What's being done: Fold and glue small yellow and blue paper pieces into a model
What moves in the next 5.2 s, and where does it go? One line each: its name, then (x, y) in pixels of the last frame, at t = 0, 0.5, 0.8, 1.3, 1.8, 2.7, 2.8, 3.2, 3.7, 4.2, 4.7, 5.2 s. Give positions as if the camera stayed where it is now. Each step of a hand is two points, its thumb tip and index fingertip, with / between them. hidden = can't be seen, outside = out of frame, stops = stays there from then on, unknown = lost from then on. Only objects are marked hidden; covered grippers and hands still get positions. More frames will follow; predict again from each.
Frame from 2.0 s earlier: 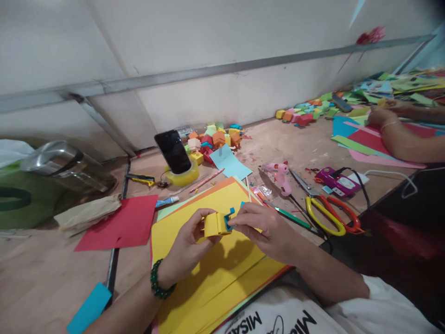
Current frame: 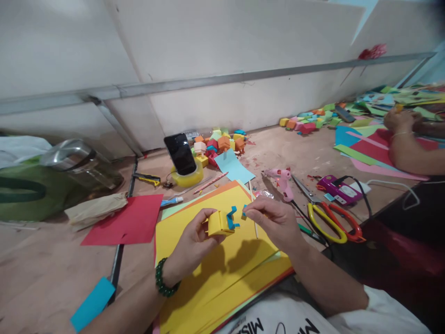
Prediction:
yellow and blue paper model: (221, 223) (222, 225) (217, 219) (215, 215) (225, 224) (235, 126) (236, 125) (229, 133) stops
yellow paper sheet: (203, 236) (203, 236) (203, 236) (203, 236) (203, 236) (203, 236) (203, 236) (203, 236) (202, 257) (210, 251) (217, 243) (222, 261)
small blue block: (244, 214) (244, 214) (244, 214) (244, 214) (244, 214) (244, 214) (244, 214) (244, 214) (245, 215) (246, 208) (260, 212) (279, 216)
thin wooden stick: (253, 206) (253, 206) (253, 206) (253, 206) (253, 206) (253, 206) (253, 206) (253, 206) (253, 206) (263, 208) (266, 191) (279, 208)
left hand: (226, 233)/(220, 216) (227, 237)/(223, 221) (222, 230)/(218, 212) (218, 227)/(213, 202) (223, 240)/(222, 213) (212, 227)/(217, 211) (212, 227)/(218, 211) (217, 231)/(224, 214) (255, 316)/(244, 310) (235, 281)/(237, 248) (206, 280)/(221, 261) (216, 301)/(232, 268)
right hand: (243, 210)/(240, 215) (239, 213)/(235, 219) (247, 213)/(242, 208) (239, 219)/(237, 203) (233, 233)/(222, 214) (235, 124)/(239, 119) (236, 122)/(239, 119) (226, 125)/(228, 120) (246, 236)/(242, 235) (243, 239)/(232, 234) (268, 211)/(261, 207) (287, 263)/(282, 272)

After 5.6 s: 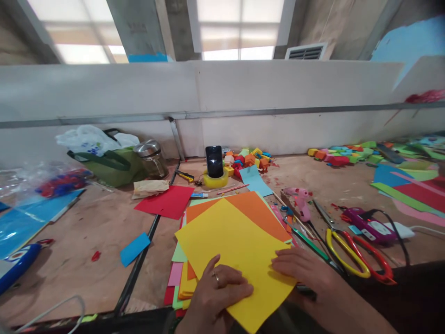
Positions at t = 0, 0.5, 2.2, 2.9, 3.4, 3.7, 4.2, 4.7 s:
yellow paper sheet: (236, 255) (241, 244) (236, 234) (233, 237) (230, 241) (230, 241) (227, 242) (228, 237)
left hand: (239, 297)/(255, 292) (211, 265)/(198, 288) (208, 248)/(206, 258) (208, 248)/(205, 257) (209, 247)/(205, 256) (208, 247)/(206, 253) (208, 247)/(205, 250) (209, 248)/(206, 250)
right hand: (286, 282)/(270, 270) (277, 237)/(285, 250) (255, 225)/(257, 210) (253, 226)/(260, 215) (254, 226)/(260, 219) (255, 225)/(260, 216) (252, 225)/(261, 214) (250, 223)/(257, 217)

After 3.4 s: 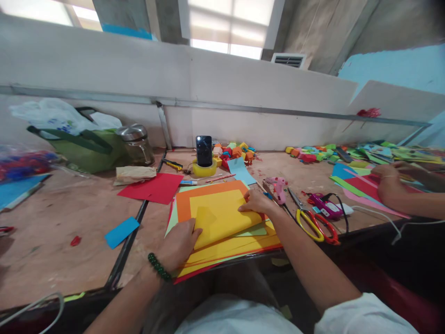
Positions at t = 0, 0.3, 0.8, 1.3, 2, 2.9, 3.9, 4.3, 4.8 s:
yellow paper sheet: (221, 217) (222, 217) (221, 217) (222, 213) (220, 197) (221, 198) stops
left hand: (199, 227)/(196, 235) (198, 228)/(196, 234) (198, 228)/(195, 231) (199, 229)/(195, 231) (204, 192)/(207, 189) (201, 188)/(200, 191) (199, 186)/(191, 193) stops
right hand: (239, 210)/(244, 204) (240, 209)/(245, 201) (238, 209)/(245, 200) (236, 206)/(242, 202) (239, 186)/(239, 184) (240, 185)/(236, 187) (242, 184)/(239, 188) (245, 184)/(244, 189) (245, 184)/(244, 188)

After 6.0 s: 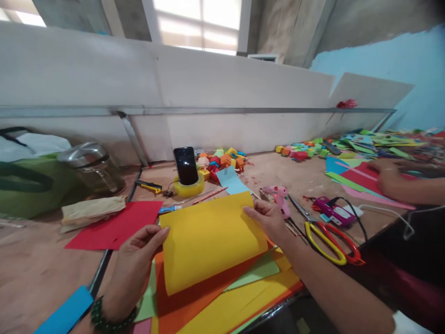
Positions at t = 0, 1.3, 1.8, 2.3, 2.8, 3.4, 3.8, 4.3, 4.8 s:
yellow paper sheet: (212, 239) (215, 240) (216, 241) (213, 243) (213, 242) (212, 247) (212, 250) (214, 245) (216, 246)
left hand: (176, 230)/(165, 235) (172, 230)/(164, 235) (171, 232)/(162, 237) (172, 231)/(164, 234) (170, 229)/(163, 235) (174, 234)/(171, 240) (172, 238)/(173, 237) (191, 238)/(193, 241) (219, 241)/(219, 237)
right hand: (243, 209)/(243, 214) (242, 212)/(243, 214) (240, 213)/(242, 216) (242, 210)/(244, 215) (242, 210)/(242, 215) (234, 220)/(246, 226) (234, 224)/(243, 229) (234, 225)/(241, 228) (234, 224)/(236, 209)

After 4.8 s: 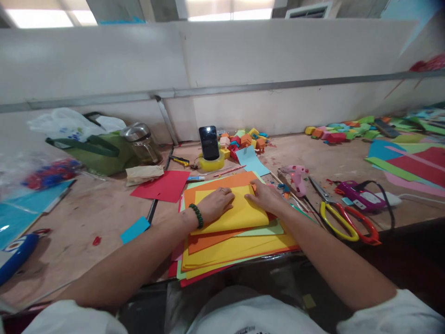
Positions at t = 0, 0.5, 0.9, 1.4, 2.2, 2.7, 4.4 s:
left hand: (233, 204)/(233, 202) (236, 218)/(240, 200) (240, 232)/(240, 199) (241, 228)/(240, 197) (241, 238)/(239, 196) (242, 279)/(239, 228) (207, 194)/(205, 192)
right hand: (247, 195)/(251, 183) (246, 213)/(240, 217) (245, 234)/(242, 236) (246, 239)/(232, 235) (272, 233)/(265, 238) (248, 239)/(242, 236) (259, 195)/(262, 178)

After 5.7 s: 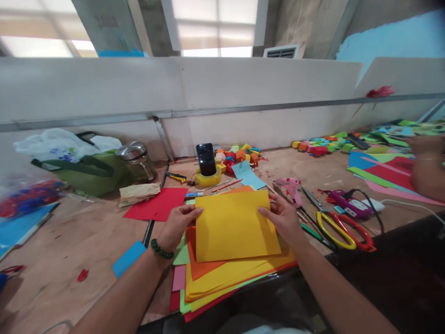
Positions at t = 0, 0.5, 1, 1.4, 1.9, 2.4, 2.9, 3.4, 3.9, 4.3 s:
left hand: (208, 210)/(201, 214) (207, 217)/(212, 208) (211, 226)/(217, 224) (211, 228)/(216, 225) (213, 222)/(216, 224) (220, 229)/(215, 226) (228, 241)/(218, 227) (229, 245)/(231, 226) (199, 282)/(208, 265) (204, 248)/(201, 226)
right hand: (258, 207)/(260, 194) (255, 216)/(254, 201) (248, 235)/(233, 234) (203, 273)/(198, 271) (216, 251)/(204, 239) (203, 281)/(193, 272) (261, 276)/(255, 272) (288, 259)/(268, 256) (282, 269)/(263, 268) (278, 264)/(267, 272)

